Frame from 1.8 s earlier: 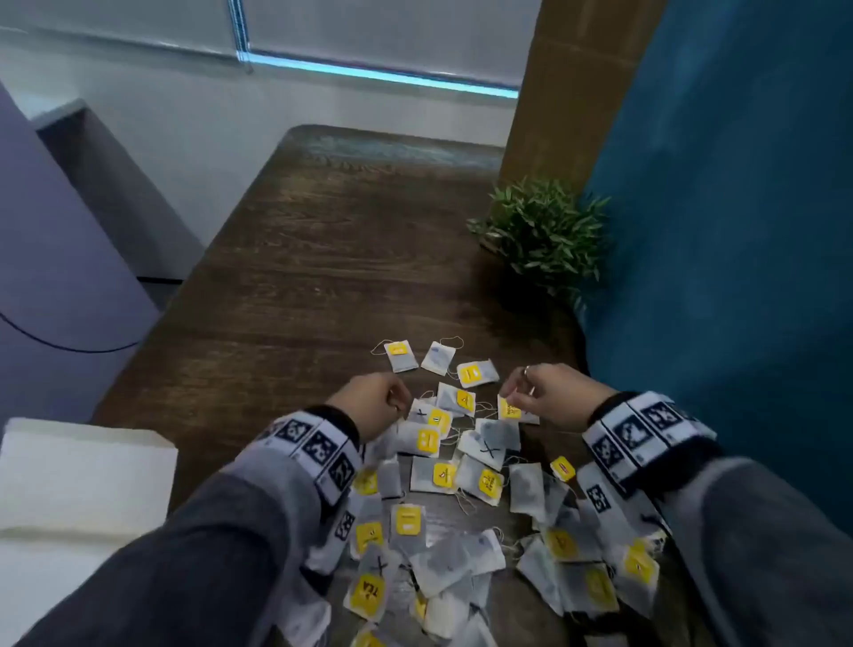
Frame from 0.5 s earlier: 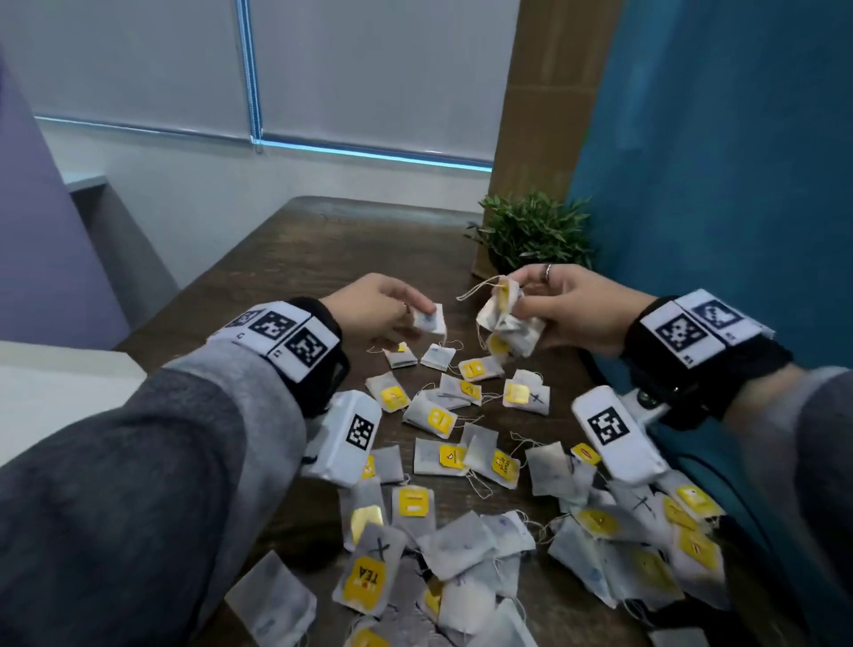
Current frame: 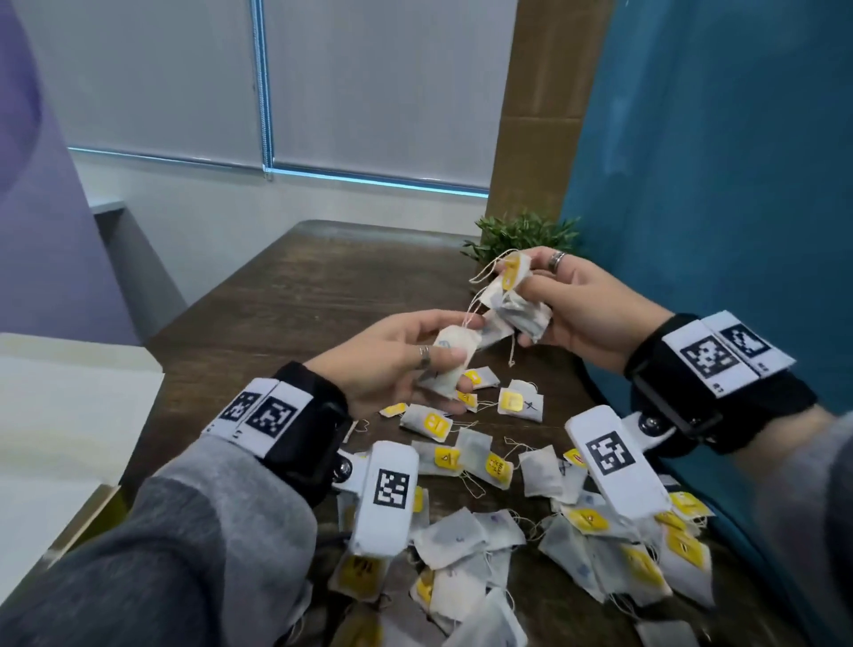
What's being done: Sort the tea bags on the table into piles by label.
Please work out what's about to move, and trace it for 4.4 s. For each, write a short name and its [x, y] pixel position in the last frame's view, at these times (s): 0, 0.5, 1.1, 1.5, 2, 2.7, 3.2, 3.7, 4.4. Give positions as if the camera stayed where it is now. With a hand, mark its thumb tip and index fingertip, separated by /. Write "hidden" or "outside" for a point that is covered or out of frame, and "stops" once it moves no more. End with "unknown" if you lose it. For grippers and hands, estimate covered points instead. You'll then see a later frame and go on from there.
tea bag marked X: [449, 358] [423, 351] [374, 362] [334, 372] [333, 381] [327, 365] [308, 362] [294, 364] [316, 371]
small bunch of white tea bags: [513, 306] [478, 320] [401, 336] [354, 343] [359, 356] [353, 341] [333, 338] [310, 339] [331, 340]
bunch of tea bags with loose strings: [462, 400] [462, 400] [462, 400] [455, 392] [474, 340] [460, 363] [457, 384] [347, 415] [363, 341]
tea bag with yellow tag: hidden hidden [339, 421] [339, 421] [339, 421] [339, 421] [339, 421] [341, 427] [351, 336]
left hand: [465, 365]/[490, 329] [422, 337]/[447, 329] [389, 335]/[401, 328] [339, 346]/[331, 323] [337, 360]/[351, 348] [331, 366]/[347, 334] [308, 364]/[327, 334] [287, 364]/[303, 334] [340, 348]/[347, 340]
right hand: [505, 285]/[497, 267] [469, 320]/[479, 283] [413, 314]/[413, 305] [448, 405]/[446, 384] [455, 364]/[477, 345] [451, 369]/[447, 348] [452, 389]/[459, 380] [338, 428]/[339, 414] [373, 355]/[374, 358]

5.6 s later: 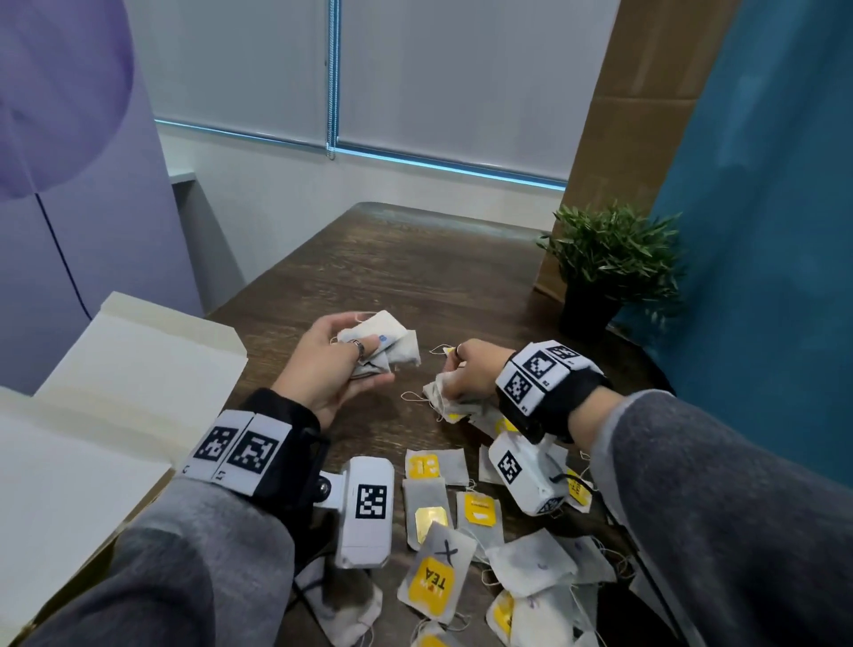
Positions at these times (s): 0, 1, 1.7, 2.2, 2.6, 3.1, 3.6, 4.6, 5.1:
tea bag marked X: [372, 363] hidden hidden [405, 400] [405, 379] hidden hidden hidden hidden
small bunch of white tea bags: [381, 339] [421, 328] [433, 360] [420, 372] [417, 356] [416, 316] [412, 324] [397, 362] [406, 377]
bunch of tea bags with loose strings: [448, 394] [509, 350] [505, 365] [491, 347] [498, 365] [479, 388] [522, 380] [500, 435] [537, 371]
left hand: [377, 337]/[370, 312] [416, 334]/[417, 336] [436, 364]/[452, 353] [420, 381]/[430, 341] [411, 356]/[438, 345] [442, 353]/[436, 298] [424, 348]/[419, 288] [394, 371]/[403, 327] [406, 378]/[419, 342]
right hand: [443, 387]/[448, 384] [487, 347]/[487, 341] [504, 357]/[498, 342] [496, 341]/[488, 329] [500, 369]/[497, 348] [482, 386]/[481, 379] [522, 375]/[514, 353] [497, 458]/[471, 420] [525, 384]/[527, 379]

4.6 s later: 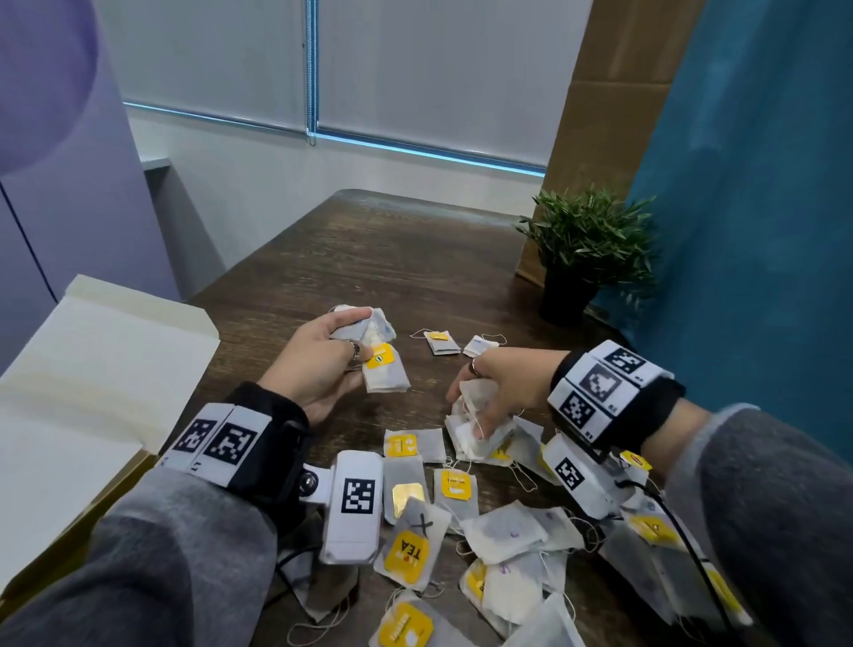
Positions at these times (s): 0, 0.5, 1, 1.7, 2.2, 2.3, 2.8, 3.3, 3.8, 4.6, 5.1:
small bunch of white tea bags: [375, 344] [384, 358] [380, 353] [411, 360] [409, 355] [410, 359] [412, 352] [393, 332] [388, 331] [349, 365] [337, 364]
bunch of tea bags with loose strings: [477, 414] [513, 351] [489, 345] [460, 346] [476, 326] [464, 332] [464, 336] [476, 309] [444, 350] [389, 304] [355, 320]
tea bag with yellow tag: [473, 405] [473, 405] [495, 361] hidden hidden hidden hidden hidden hidden hidden hidden
left hand: [371, 353]/[380, 310] [383, 359]/[396, 324] [379, 365]/[406, 344] [428, 359]/[440, 351] [425, 346]/[433, 341] [427, 348]/[438, 344] [429, 369]/[442, 327] [404, 357]/[392, 278] [407, 352]/[410, 295] [335, 357]/[324, 323] [311, 351]/[305, 330]
right hand: [473, 436]/[449, 400] [500, 364]/[504, 360] [482, 346]/[492, 340] [458, 389]/[437, 377] [466, 326]/[473, 307] [448, 329]/[449, 313] [446, 330]/[443, 321] [466, 296]/[461, 299] [432, 342]/[422, 328] [384, 306]/[396, 293] [354, 324]/[371, 320]

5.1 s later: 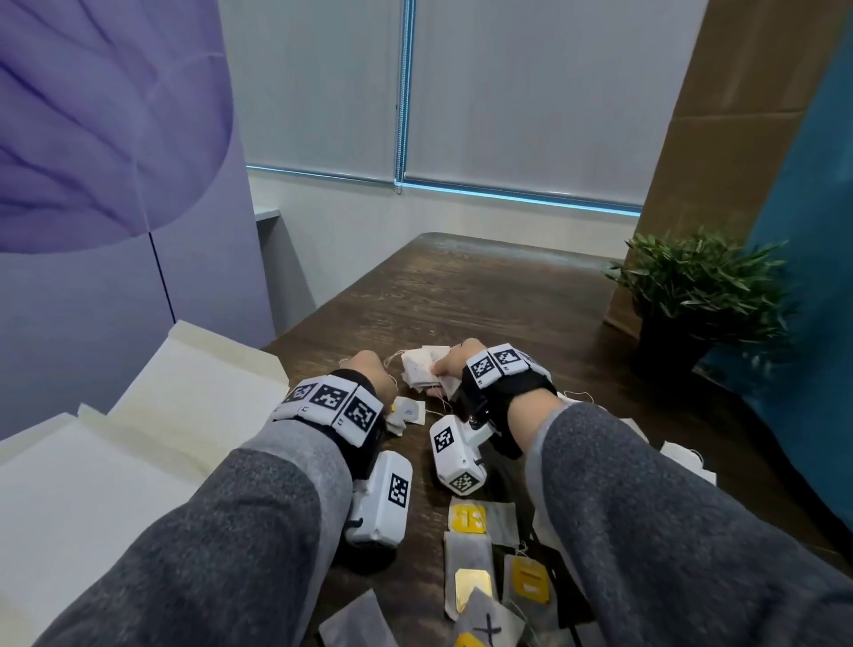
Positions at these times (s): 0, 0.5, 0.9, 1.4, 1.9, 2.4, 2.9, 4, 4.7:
tea bag with yellow tag: [539, 418] [539, 418] [539, 418] [539, 418] [539, 418] [573, 435] [581, 354] [538, 388] [513, 421]
white tea bag with blue mark: hidden hidden hidden hidden [592, 431] [606, 435] [664, 338] [603, 371] [559, 381]
left hand: [381, 398]/[376, 375] [416, 420]/[416, 414] [428, 442]/[420, 438] [421, 461]/[421, 460] [534, 383]/[551, 379] [558, 443]/[554, 424] [570, 338]/[580, 353] [549, 395]/[546, 353] [501, 400]/[529, 383]
right hand: [425, 371]/[443, 367] [467, 352]/[460, 358] [435, 399]/[427, 384] [546, 410]/[521, 404] [591, 428]/[598, 413] [608, 446]/[615, 418] [648, 344]/[666, 328] [595, 371]/[595, 357] [629, 435]/[635, 431]

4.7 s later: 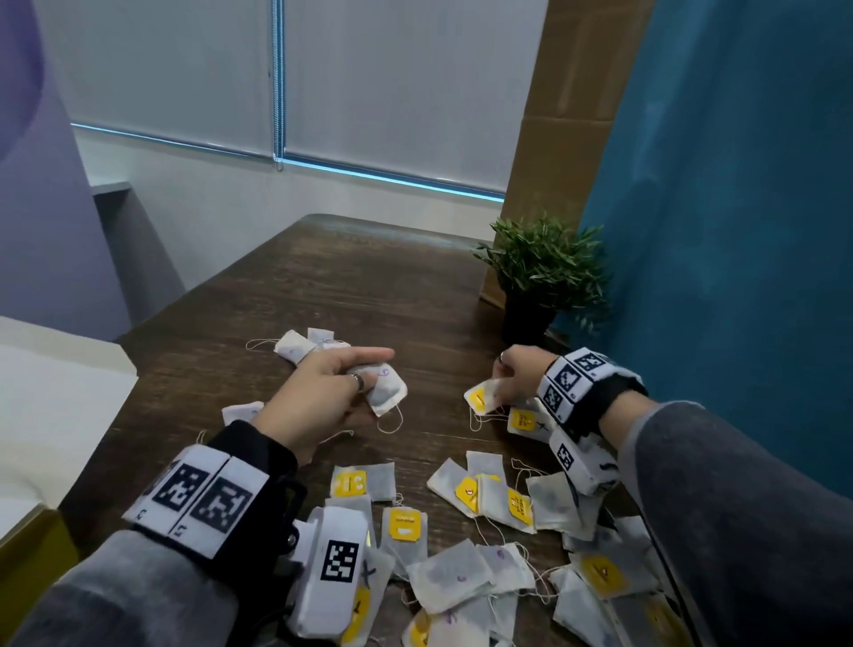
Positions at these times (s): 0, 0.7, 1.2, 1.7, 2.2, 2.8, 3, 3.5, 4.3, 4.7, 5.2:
tea bag with yellow tag: [382, 387] [334, 328] [360, 342] [390, 385] [387, 402] [382, 405] [372, 404] [379, 381] [327, 376] [350, 399] [347, 373]
white tea bag with blue mark: [424, 348] [383, 361] hidden hidden hidden hidden hidden hidden hidden hidden hidden
tea bag with yellow tag: [484, 396] [441, 350] [427, 370] hidden hidden hidden hidden hidden hidden hidden hidden
yellow-tagged tea bag marked X: [528, 422] [528, 422] [528, 422] [528, 422] [537, 421] [536, 409] [507, 372] [420, 362] [387, 426] [402, 369] [441, 369]
tea bag with yellow tag: [363, 482] [363, 482] [363, 482] [363, 482] [363, 482] [363, 482] [363, 482] [363, 482] [371, 416] [385, 359] [372, 345]
left hand: [376, 371]/[400, 352] [372, 349]/[346, 290] [388, 348]/[371, 302] [403, 385]/[400, 346] [388, 412]/[406, 375] [377, 398]/[392, 381] [366, 404]/[384, 381] [387, 366]/[402, 358] [319, 374]/[349, 363] [380, 344]/[392, 372] [350, 353]/[357, 362]
right hand: [492, 391]/[497, 388] [428, 357]/[431, 340] [419, 368]/[427, 352] [509, 350]/[528, 342] [536, 426]/[535, 406] [525, 409]/[538, 398] [499, 374]/[515, 361] [412, 358]/[419, 344] [395, 431]/[399, 422] [419, 362]/[421, 374] [432, 367]/[443, 358]

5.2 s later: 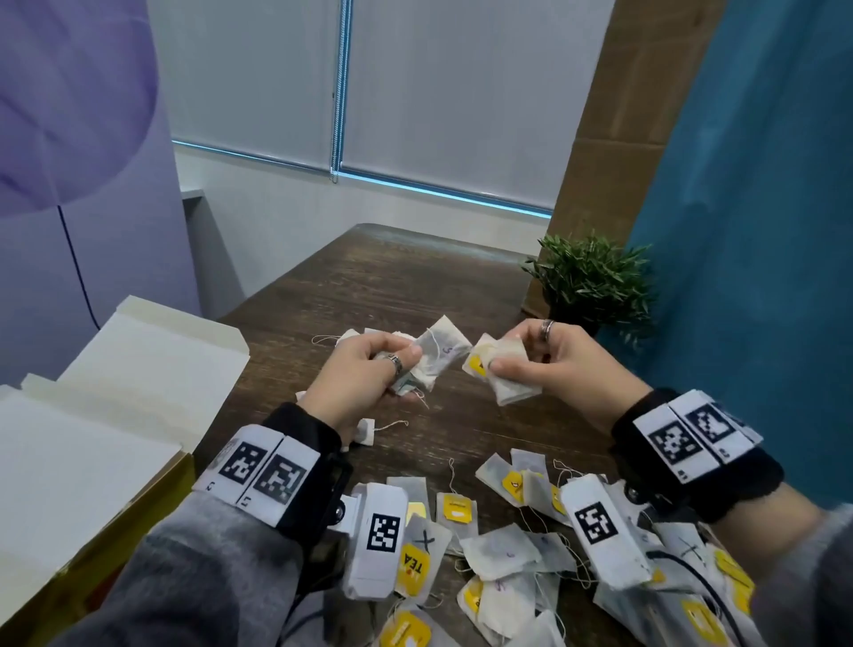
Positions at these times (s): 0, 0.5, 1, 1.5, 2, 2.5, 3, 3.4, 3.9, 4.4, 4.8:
tea bag with yellow tag: [416, 365] [402, 376] [371, 393] [388, 378] [386, 345] [379, 351] [379, 317] [366, 324] [402, 320] [398, 361] [402, 374]
yellow-tagged tea bag marked X: [500, 367] [445, 359] [517, 417] [428, 387] [422, 355] [442, 344] [413, 406] [374, 434] [374, 434] [395, 451] [395, 462]
left hand: [418, 348]/[423, 357] [391, 366]/[409, 364] [357, 380]/[371, 358] [389, 371]/[409, 363] [369, 353]/[389, 329] [345, 355]/[374, 336] [347, 327]/[373, 297] [332, 325]/[360, 298] [370, 347]/[375, 313] [414, 446]/[397, 440] [397, 438]/[439, 438]
right hand: [490, 366]/[500, 359] [435, 354]/[436, 342] [505, 418]/[506, 413] [417, 384]/[416, 376] [409, 347]/[413, 339] [436, 346]/[442, 324] [407, 408]/[407, 387] [379, 359]/[377, 372] [407, 318]/[420, 299] [403, 353]/[406, 348] [453, 424]/[441, 420]

